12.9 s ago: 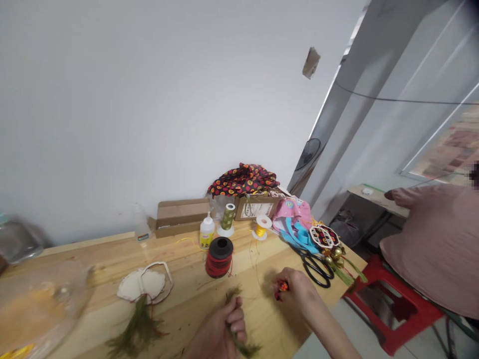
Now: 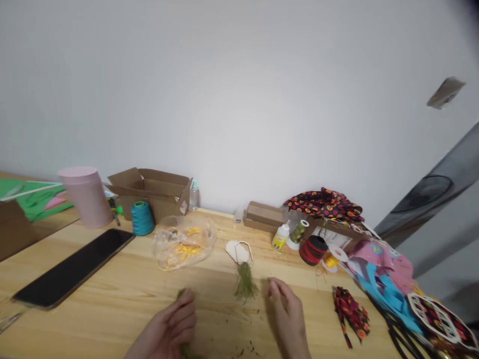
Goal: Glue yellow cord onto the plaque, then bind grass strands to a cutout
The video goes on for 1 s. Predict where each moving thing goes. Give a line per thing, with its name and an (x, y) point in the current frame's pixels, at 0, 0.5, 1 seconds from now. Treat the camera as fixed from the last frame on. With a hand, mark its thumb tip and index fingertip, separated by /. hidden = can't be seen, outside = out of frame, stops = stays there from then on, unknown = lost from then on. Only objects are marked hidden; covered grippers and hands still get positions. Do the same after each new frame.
long bundle of green grass strands: (183, 324) (202, 302) hidden
left hand: (191, 297)/(182, 303) (213, 301)/(205, 308) unknown
right hand: (274, 285)/(267, 281) (282, 251)/(283, 254) (333, 284)/(327, 280)

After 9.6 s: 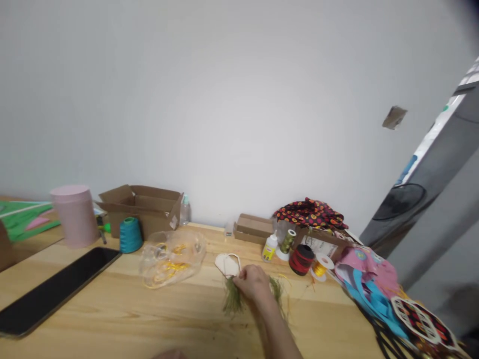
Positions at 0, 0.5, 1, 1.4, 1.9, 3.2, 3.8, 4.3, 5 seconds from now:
short green grass tassel: (233, 294) (232, 292) (241, 284) (238, 283) (239, 286) (241, 277) (235, 279) (240, 277) (237, 275)
right hand: (238, 274)/(239, 278) (232, 271)/(234, 276) (247, 275)/(244, 277) (244, 280)/(240, 275) (243, 279)/(243, 279) (244, 275)/(241, 277) stops

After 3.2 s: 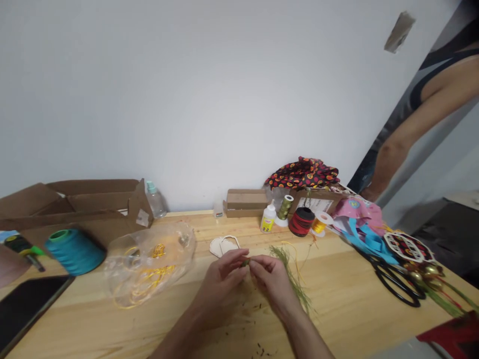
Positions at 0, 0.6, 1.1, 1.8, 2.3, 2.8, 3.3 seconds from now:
short green grass tassel: (246, 264) (240, 269) (245, 264) (241, 264) (236, 267) (239, 272) (240, 272)
left hand: (245, 268)/(248, 253) (236, 254)/(240, 248) (241, 260)/(247, 256) (238, 257)/(244, 258) (235, 253)/(244, 256) (241, 259)/(246, 256) (241, 258)/(248, 268)

